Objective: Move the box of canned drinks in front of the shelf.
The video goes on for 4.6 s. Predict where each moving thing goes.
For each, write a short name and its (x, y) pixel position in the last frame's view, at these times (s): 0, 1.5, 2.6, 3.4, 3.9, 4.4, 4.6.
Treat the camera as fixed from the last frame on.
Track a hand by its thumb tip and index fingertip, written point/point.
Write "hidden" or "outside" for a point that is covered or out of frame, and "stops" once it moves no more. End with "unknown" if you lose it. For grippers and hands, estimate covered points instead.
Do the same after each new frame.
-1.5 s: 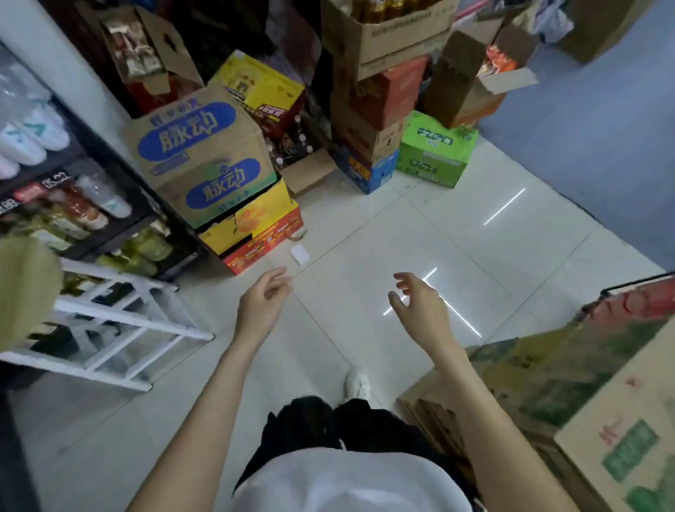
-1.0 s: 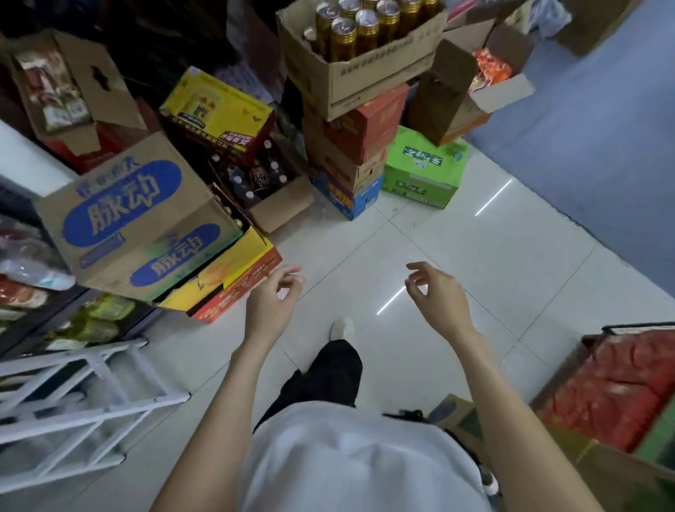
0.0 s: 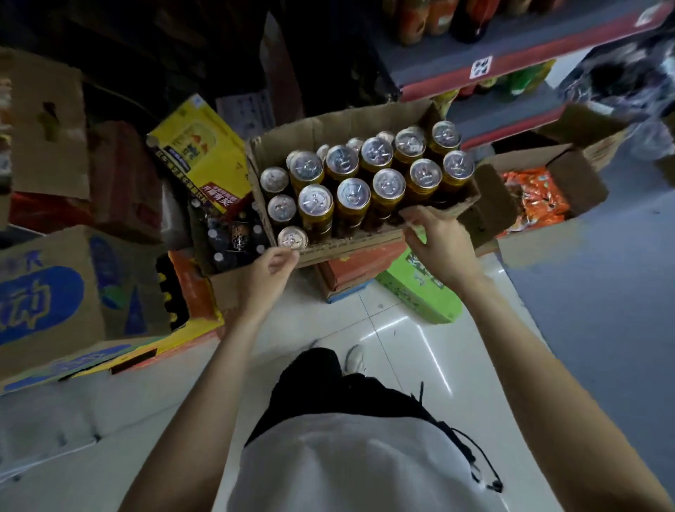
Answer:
open cardboard box of cans: (361, 182) (358, 196) (357, 188) (327, 230) (155, 399) outside outside
left hand: (297, 253)/(297, 253) (370, 227)/(323, 233) (335, 228)/(295, 221) (290, 298)/(236, 290) outside outside outside
right hand: (407, 228)/(404, 215) (357, 121)/(320, 108) (371, 130)/(347, 97) (327, 161)/(288, 134) (126, 327)/(54, 311) outside outside

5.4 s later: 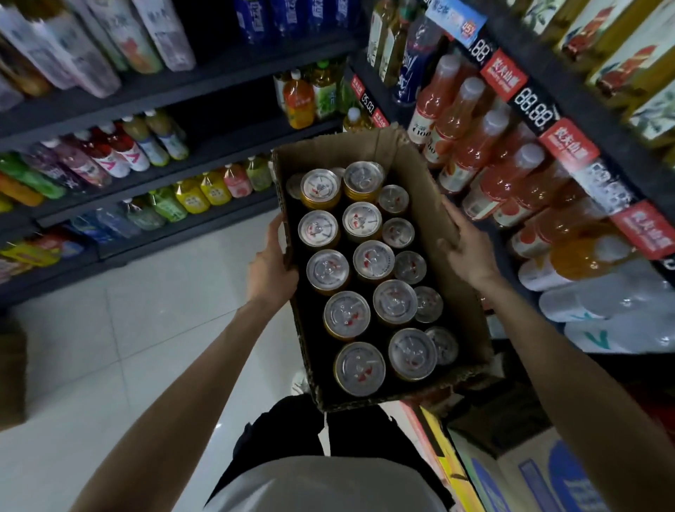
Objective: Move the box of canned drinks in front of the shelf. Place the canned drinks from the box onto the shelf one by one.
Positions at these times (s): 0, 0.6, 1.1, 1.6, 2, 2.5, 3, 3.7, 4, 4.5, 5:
open cardboard box of cans: (378, 269) (387, 247) (392, 247) (390, 257) stops
gold Red Bull can: (320, 188) (320, 188) (320, 188) (320, 188) (320, 188) (338, 188) (342, 110) hidden hidden hidden outside
gold Red Bull can: (363, 181) (363, 181) (363, 181) (363, 181) (363, 181) (374, 178) (402, 127) hidden hidden hidden hidden
left hand: (296, 260)/(279, 213) (321, 255)/(299, 212) (325, 260)/(303, 215) (310, 219)/(299, 198) (348, 180)/(357, 158) (329, 214)/(351, 175) (348, 137)/(360, 98) unknown
right hand: (441, 241)/(444, 194) (437, 214)/(435, 175) (445, 216)/(444, 179) (430, 202)/(434, 175) (387, 195)/(400, 162) (367, 199)/(391, 167) (381, 133)/(429, 114) unknown

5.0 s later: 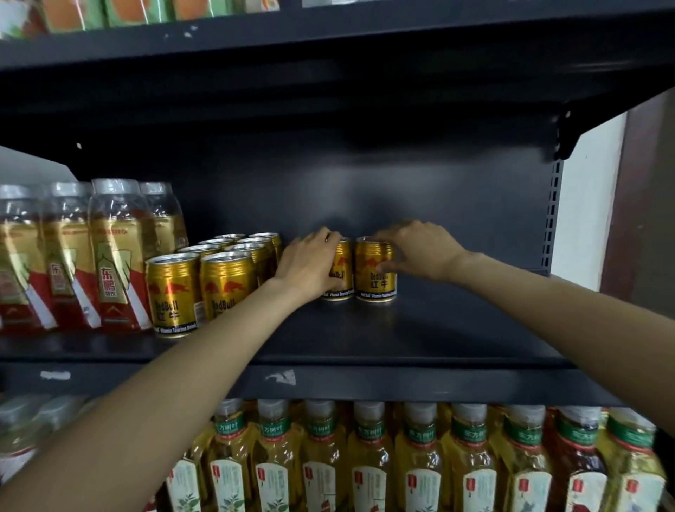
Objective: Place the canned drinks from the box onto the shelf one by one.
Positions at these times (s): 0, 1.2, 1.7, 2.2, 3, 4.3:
gold Red Bull can: (336, 269) (307, 256) (300, 253) stops
gold Red Bull can: (376, 269) (337, 258) stops
gold Red Bull can: outside outside outside outside outside (339, 290)
gold Red Bull can: outside outside outside outside outside (424, 291)
left hand: (348, 281)/(341, 231) (307, 264)/(305, 223) (338, 273)/(338, 259) outside outside (372, 264)/(339, 237)
right hand: (375, 265)/(366, 233) (336, 257)/(330, 229) (368, 263)/(371, 251) outside outside (420, 275)/(424, 230)

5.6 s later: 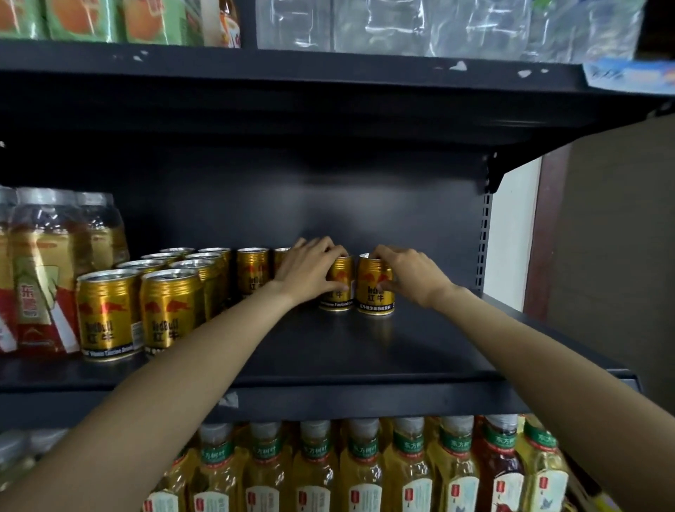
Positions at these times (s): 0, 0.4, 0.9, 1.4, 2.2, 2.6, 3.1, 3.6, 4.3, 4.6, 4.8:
gold Red Bull can: (335, 282) (325, 275) (325, 275) (323, 275) (317, 266) stops
gold Red Bull can: (376, 284) (365, 275) (356, 274) stops
gold Red Bull can: outside outside outside outside outside outside outside outside (377, 427) (384, 298) (382, 295)
gold Red Bull can: outside outside outside outside outside outside outside outside (480, 409) (450, 301) (439, 300)
left hand: (351, 285)/(348, 248) (339, 273)/(335, 240) (333, 282)/(335, 241) (333, 281)/(333, 240) outside outside outside outside (436, 422)/(374, 342) (427, 287)/(384, 252) (417, 277)/(384, 264)
right hand: (378, 283)/(372, 255) (370, 272)/(362, 246) (362, 270)/(356, 248) (356, 276)/(352, 247) outside outside outside outside (510, 478)/(502, 366) (461, 317)/(467, 262) (446, 298)/(452, 261)

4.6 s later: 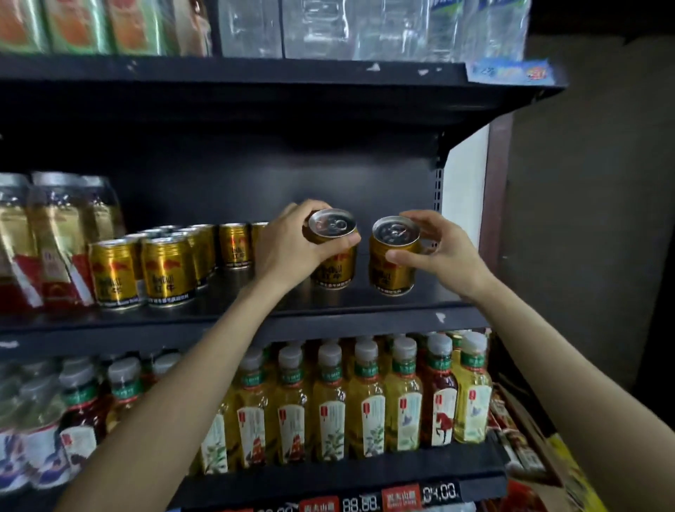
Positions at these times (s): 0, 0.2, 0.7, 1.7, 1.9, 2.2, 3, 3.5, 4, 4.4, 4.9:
gold Red Bull can: (332, 248) (339, 253) (349, 258) (357, 244) (357, 244) (356, 242) stops
gold Red Bull can: (393, 254) (392, 256) (395, 255) (384, 239) stops
gold Red Bull can: outside outside outside outside outside outside outside outside outside (199, 488) (256, 246)
gold Red Bull can: outside outside outside outside outside outside outside outside outside (305, 504) (307, 248)
left hand: (359, 235)/(333, 213) (364, 235)/(341, 227) (354, 268)/(356, 230) (364, 245)/(363, 217) (364, 245)/(363, 216) (366, 234)/(363, 213) outside outside outside (222, 470)/(209, 411) (277, 223)/(244, 207)
right hand: (386, 257)/(397, 219) (386, 250)/(395, 223) (390, 257)/(389, 227) (388, 237)/(387, 222) (388, 240)/(385, 221) (393, 234)/(387, 212) outside outside outside (307, 502)/(310, 426) (301, 244)/(318, 207)

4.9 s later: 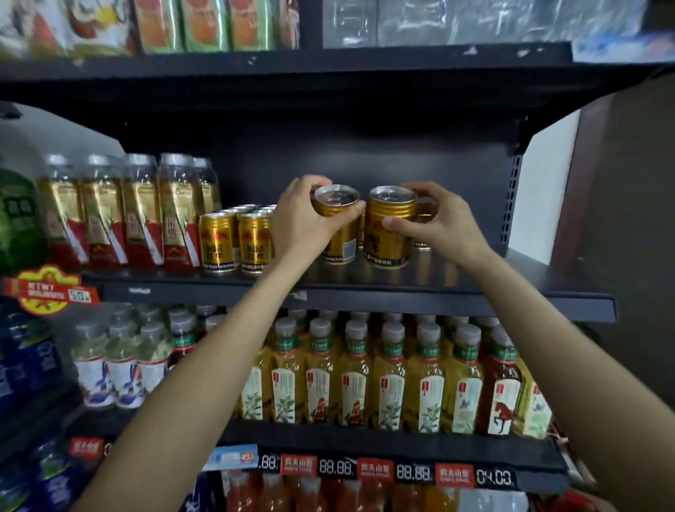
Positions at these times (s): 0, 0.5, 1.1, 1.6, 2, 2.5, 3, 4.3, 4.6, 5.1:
gold Red Bull can: (336, 224) (335, 240) (326, 233) (312, 229) (307, 227) stops
gold Red Bull can: (389, 226) (384, 242) (371, 236) (342, 231) (333, 229) (335, 230) (335, 230) (335, 230) (335, 230) hidden
gold Red Bull can: outside outside outside outside outside outside outside outside outside (355, 252)
gold Red Bull can: outside outside outside outside outside outside outside outside outside (432, 258)
left hand: (362, 202)/(332, 187) (349, 227)/(326, 203) (332, 251)/(332, 205) (313, 240)/(315, 202) (301, 231)/(308, 203) (332, 223)/(329, 206) (357, 438)/(360, 421) outside outside/(372, 453) (384, 256)/(344, 212)
right hand: (384, 222)/(399, 188) (388, 231)/(386, 210) (373, 241)/(373, 206) (344, 234)/(344, 207) (334, 233)/(337, 205) (349, 222)/(351, 201) (429, 491)/(425, 473) outside outside/(464, 456) (433, 256)/(445, 215)

